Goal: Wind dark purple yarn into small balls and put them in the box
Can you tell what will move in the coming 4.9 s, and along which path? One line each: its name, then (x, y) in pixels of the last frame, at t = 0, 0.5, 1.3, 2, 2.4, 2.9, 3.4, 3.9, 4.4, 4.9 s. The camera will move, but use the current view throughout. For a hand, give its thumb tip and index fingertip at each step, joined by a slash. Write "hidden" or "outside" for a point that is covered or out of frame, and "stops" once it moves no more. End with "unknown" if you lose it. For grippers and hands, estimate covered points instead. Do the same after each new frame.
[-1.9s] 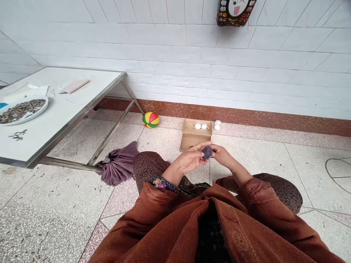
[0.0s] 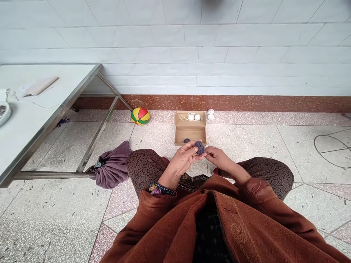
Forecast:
dark purple yarn ball: (200, 148) (193, 150) (198, 151) (194, 150) (204, 158) (196, 152) (201, 154) (204, 161) (195, 152) (194, 142)
left hand: (199, 148)/(200, 142) (196, 152)/(194, 143) (198, 154)/(198, 147) (197, 152)/(194, 146) (205, 164)/(201, 145) (200, 155)/(195, 150) (203, 158)/(199, 149) (206, 167)/(203, 154) (198, 154)/(193, 149) (196, 146)/(191, 139)
right hand: (204, 155)/(204, 158) (210, 159)/(207, 160) (205, 158)/(204, 161) (203, 161)/(203, 164) (201, 150)/(201, 152) (203, 164)/(202, 166) (203, 156)/(205, 161) (203, 155)/(203, 157) (201, 165)/(201, 167) (198, 148)/(199, 152)

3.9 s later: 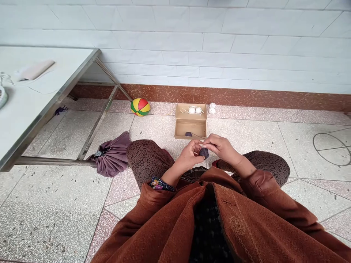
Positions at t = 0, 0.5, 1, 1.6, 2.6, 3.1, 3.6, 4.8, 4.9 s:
dark purple yarn ball: (203, 153) (195, 144) (195, 134) (201, 133) (203, 116) (195, 104) (209, 102) (202, 105) (205, 109)
left hand: (206, 158)/(203, 146) (198, 146)/(193, 141) (196, 138)/(191, 131) (202, 137)/(198, 125) (204, 118)/(203, 108) (198, 106)/(193, 98) (210, 105)/(210, 94) (205, 109)/(202, 98) (207, 111)/(207, 99)
right hand: (203, 147)/(203, 149) (200, 157)/(200, 159) (198, 140)/(199, 144) (200, 125)/(200, 128) (203, 108)/(202, 110) (200, 112)/(199, 116) (210, 105)/(209, 108) (206, 106)/(205, 109) (209, 103)/(208, 107)

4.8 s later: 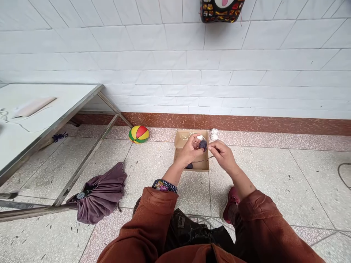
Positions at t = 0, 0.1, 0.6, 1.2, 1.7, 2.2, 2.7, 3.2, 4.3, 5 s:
dark purple yarn ball: (203, 145) (208, 151) (205, 141) (210, 142) (208, 146) (209, 148) (210, 147) (205, 142) (201, 146) (199, 142)
left hand: (207, 151)/(203, 136) (209, 154)/(209, 138) (208, 144)/(203, 132) (208, 143)/(205, 135) (208, 148)/(207, 138) (210, 148)/(208, 140) (209, 147)/(209, 139) (204, 143)/(204, 136) (203, 149)/(201, 136) (200, 144)/(195, 134)
right hand: (209, 147)/(207, 150) (211, 144)/(211, 147) (210, 147)/(208, 146) (207, 145)/(209, 148) (205, 152)/(211, 151) (216, 139)/(215, 139) (211, 142)/(210, 145) (208, 146)/(208, 149) (206, 150)/(206, 152) (202, 153)/(202, 156)

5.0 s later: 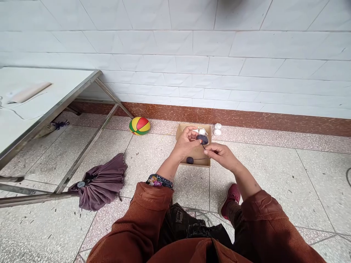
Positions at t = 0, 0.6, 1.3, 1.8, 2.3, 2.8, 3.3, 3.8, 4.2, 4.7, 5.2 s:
dark purple yarn ball: (202, 139) (203, 138) (207, 143) (204, 139) (206, 140) (205, 143) (202, 138) (209, 144) (201, 140) (202, 137) (209, 147)
left hand: (203, 142)/(198, 130) (202, 140)/(199, 130) (205, 145)/(204, 133) (205, 142)/(201, 131) (205, 143)/(203, 130) (207, 148)/(206, 136) (202, 141)/(200, 131) (207, 146)/(205, 133) (203, 143)/(198, 132) (201, 139)/(197, 129) (207, 149)/(207, 138)
right hand: (205, 151)/(205, 155) (202, 149)/(202, 153) (207, 144)/(204, 145) (206, 145)/(203, 146) (206, 144)/(205, 146) (210, 142)/(208, 144) (202, 149)/(203, 153) (209, 141)/(208, 143) (204, 147)/(202, 149) (204, 145)/(203, 148) (210, 139)/(210, 143)

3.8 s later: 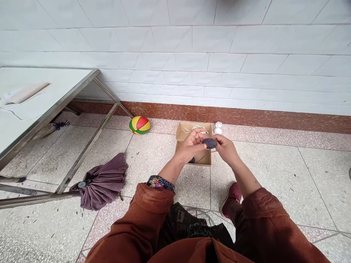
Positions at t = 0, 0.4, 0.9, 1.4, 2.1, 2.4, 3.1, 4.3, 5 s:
dark purple yarn ball: (210, 143) (202, 139) (202, 136) (210, 146) (205, 137) (202, 136) (205, 138) (206, 144) (201, 136)
left hand: (207, 146)/(206, 132) (203, 142)/(199, 131) (201, 139)/(197, 129) (208, 149)/(207, 138) (206, 140)/(203, 134) (203, 138)/(198, 132) (207, 142)/(203, 135) (208, 147)/(206, 141) (204, 140)/(199, 134)
right hand: (210, 140)/(209, 143) (205, 147)/(203, 148) (205, 144)/(203, 147) (211, 138)/(211, 142) (206, 141)/(208, 146) (204, 145)/(204, 148) (209, 142)/(208, 146) (213, 141)/(211, 143) (206, 146)/(204, 147)

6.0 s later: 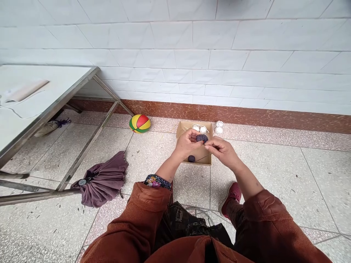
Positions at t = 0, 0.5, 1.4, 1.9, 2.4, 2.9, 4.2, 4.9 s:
dark purple yarn ball: (202, 138) (206, 142) (207, 146) (201, 139) (201, 137) (210, 150) (200, 138) (203, 141)
left hand: (204, 143)/(200, 137) (206, 146)/(202, 136) (207, 149)/(205, 138) (204, 144)/(199, 134) (201, 140)/(197, 130) (210, 153)/(209, 137) (202, 143)/(201, 135) (205, 146)/(206, 137)
right hand: (206, 146)/(205, 149) (209, 141)/(209, 144) (210, 140)/(209, 143) (204, 149)/(204, 151) (202, 146)/(201, 149) (212, 139)/(211, 143) (204, 147)/(205, 151) (207, 144)/(207, 148)

